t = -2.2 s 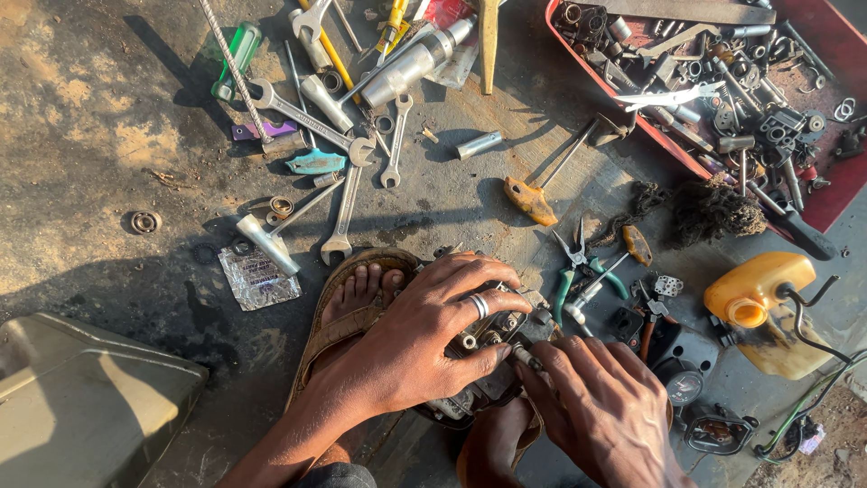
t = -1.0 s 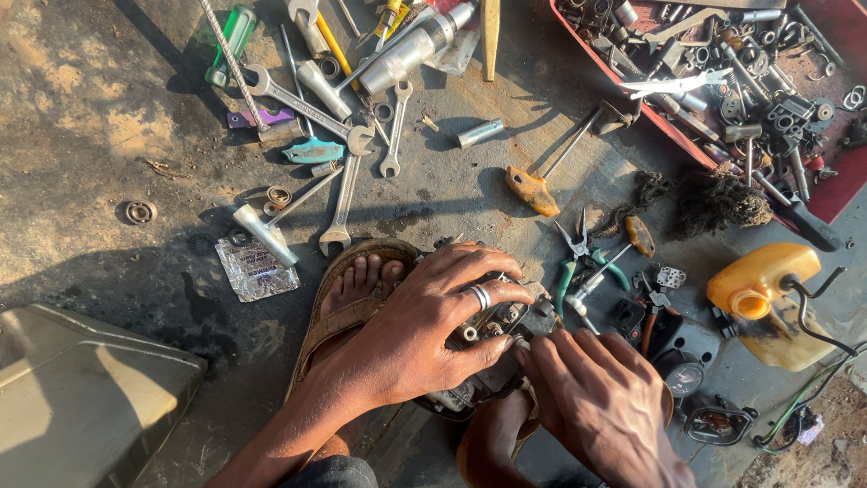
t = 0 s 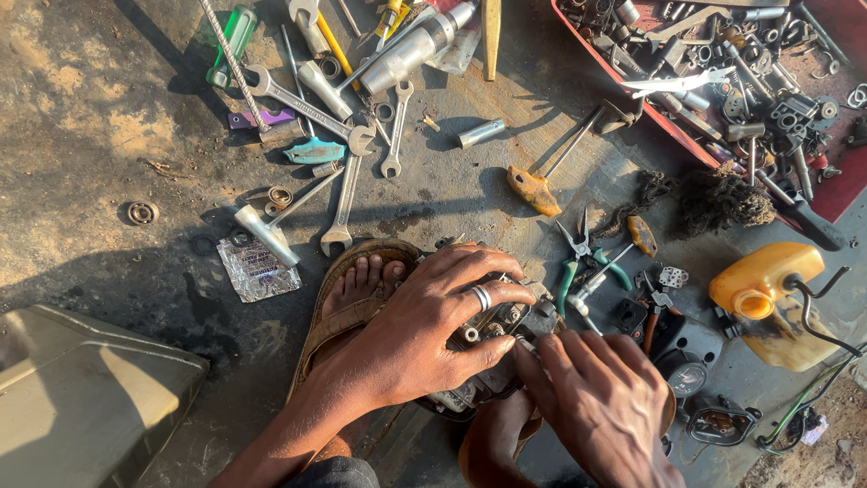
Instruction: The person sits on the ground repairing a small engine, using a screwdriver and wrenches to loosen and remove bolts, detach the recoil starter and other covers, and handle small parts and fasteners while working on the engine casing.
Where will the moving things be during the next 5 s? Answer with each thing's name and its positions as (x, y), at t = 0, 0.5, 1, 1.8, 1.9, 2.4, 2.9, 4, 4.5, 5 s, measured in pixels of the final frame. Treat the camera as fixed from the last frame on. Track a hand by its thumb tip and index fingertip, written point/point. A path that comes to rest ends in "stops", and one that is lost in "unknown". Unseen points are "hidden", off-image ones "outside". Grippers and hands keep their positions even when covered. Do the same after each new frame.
right hand: (527, 365)/(536, 348) (532, 369)/(541, 343) (527, 366)/(539, 352) (530, 367)/(536, 350) (525, 366)/(534, 357) (532, 364)/(536, 351) (537, 372)/(533, 346) (525, 364)/(549, 350) (521, 346)/(542, 365) (536, 371)/(534, 354)

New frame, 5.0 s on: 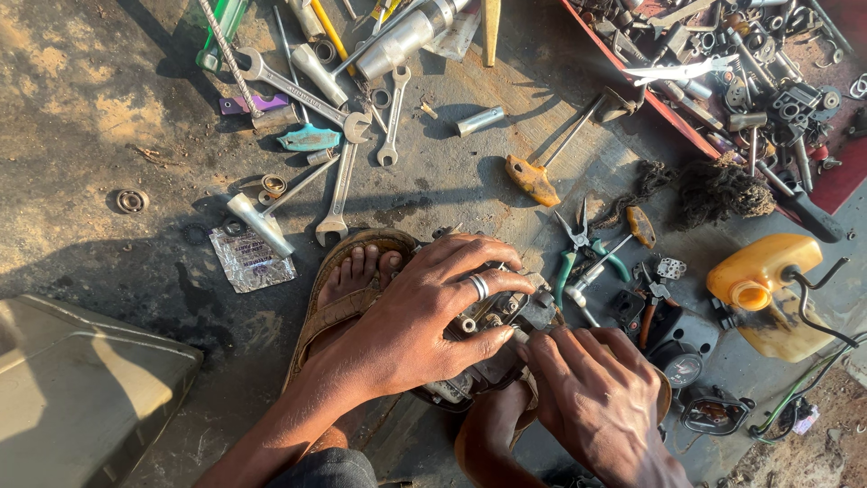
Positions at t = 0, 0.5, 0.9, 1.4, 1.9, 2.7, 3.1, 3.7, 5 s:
small engine block: (485, 321) (487, 321) (482, 323) (473, 330) (472, 334) (475, 329) (464, 329) stops
spark plug: (520, 336) (518, 333) (514, 340) (497, 355) (496, 354) (513, 363) (513, 363) (513, 363) hidden
silver tubular socket wrench: (480, 121) (480, 121) (480, 121) (480, 121) (480, 121) (474, 124) (539, 171) (520, 374) (507, 363)
left hand: (508, 339)/(530, 288) (513, 337)/(533, 289) (505, 340)/(525, 291) (487, 352)/(509, 305) (489, 352)/(511, 307) (474, 394)/(515, 332) (475, 391)/(514, 323) stops
right hand: (531, 361)/(529, 343) (522, 340)/(546, 368) (540, 386)/(528, 340) (510, 366)/(513, 354) (497, 356)/(521, 387) (488, 158)/(463, 105) (528, 185)/(533, 145) (543, 415)/(536, 381) (551, 421)/(532, 355)

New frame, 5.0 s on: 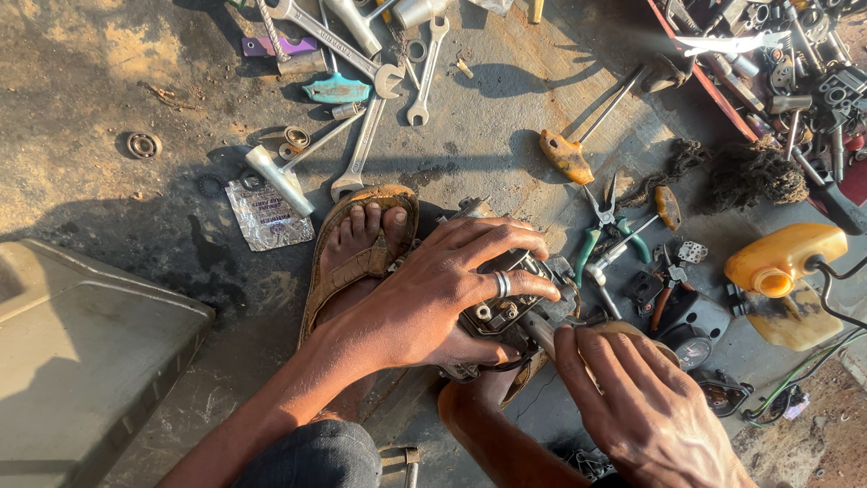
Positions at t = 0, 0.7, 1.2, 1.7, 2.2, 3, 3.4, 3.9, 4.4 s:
small engine block: (496, 291) (496, 291) (495, 292) (514, 289) (483, 278) (475, 274) (470, 271) (459, 262) (453, 256)
silver tubular socket wrench: (542, 333) (543, 333) (540, 332) (543, 345) (562, 357) (560, 355) (559, 354) hidden hidden
small orange T-handle screwdriver: (661, 213) (661, 213) (661, 213) (661, 213) (665, 211) (647, 308) (576, 309) (518, 365) (488, 369)
left hand: (506, 363)/(558, 296) (512, 360)/(558, 294) (513, 358)/(557, 297) (516, 357)/(543, 325) (542, 370)/(554, 347) (538, 370)/(540, 335) (535, 363)/(556, 337) (536, 357)/(572, 324) (531, 368)/(567, 276)
right hand: (581, 393)/(569, 326) (547, 361)/(568, 329) (573, 368)/(563, 324) (537, 366)/(564, 348) (648, 208)/(675, 187) (627, 308)/(663, 269) (594, 326)/(576, 270) (595, 382)/(499, 345) (560, 381)/(484, 387)

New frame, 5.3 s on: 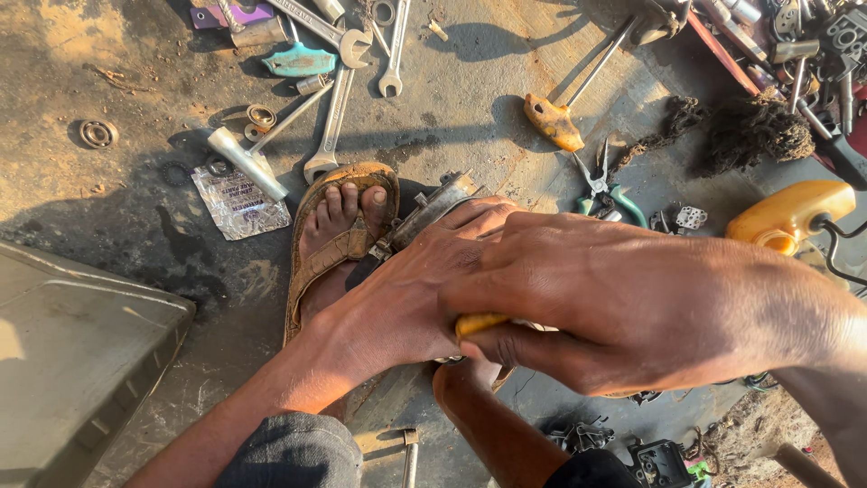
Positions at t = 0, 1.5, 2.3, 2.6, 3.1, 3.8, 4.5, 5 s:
small engine block: (433, 230) (451, 267) (472, 285) (475, 286) (486, 287) (483, 284) (496, 280) (490, 282)
small orange T-handle screwdriver: (484, 325) (520, 323) (542, 286) (555, 292) (571, 318) (560, 268) (566, 321) (550, 310)
left hand: (510, 355)/(547, 282) (520, 322)/(538, 237) (532, 354)/(526, 242) (537, 352)/(526, 239) (532, 344)/(527, 228) (533, 363)/(518, 229) (539, 354)/(526, 222) (526, 348)/(519, 228)
right hand: (479, 361)/(454, 347) (521, 366)/(477, 396) (512, 309)/(509, 308) (503, 290)/(511, 252) (522, 284)/(517, 265) (593, 350)/(544, 302) (551, 290)/(558, 269) (544, 273)/(564, 269)

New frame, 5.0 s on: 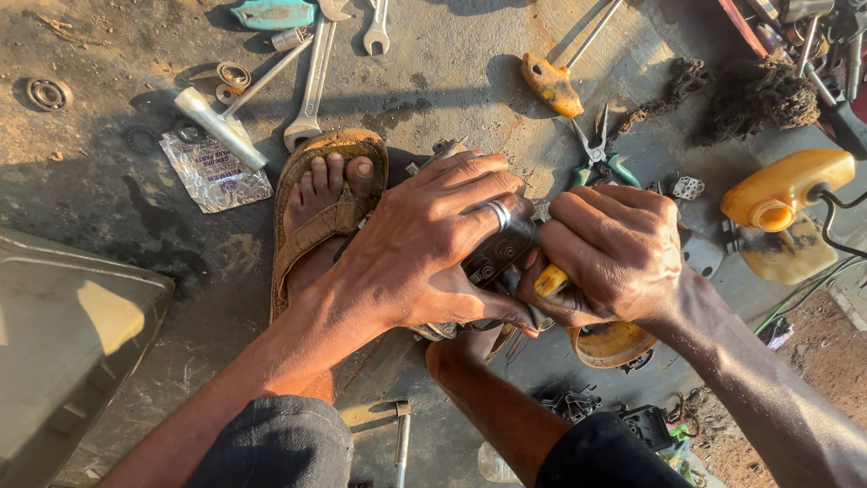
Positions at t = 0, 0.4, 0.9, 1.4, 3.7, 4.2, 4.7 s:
small engine block: (485, 255) (485, 259) (481, 257) (458, 231) hidden hidden hidden
silver tubular socket wrench: (531, 310) (528, 314) (529, 311) (548, 316) hidden hidden hidden
small orange T-handle screwdriver: (550, 285) (541, 279) (535, 274) (685, 264) hidden hidden hidden
left hand: (521, 322)/(515, 199) (523, 327)/(515, 209) (523, 320)/(516, 198) (526, 322)/(547, 292) unknown
right hand: (541, 245)/(563, 241) (529, 291)/(554, 246) (519, 281)/(537, 237) (643, 244)/(685, 219) (597, 205)/(588, 204) unknown

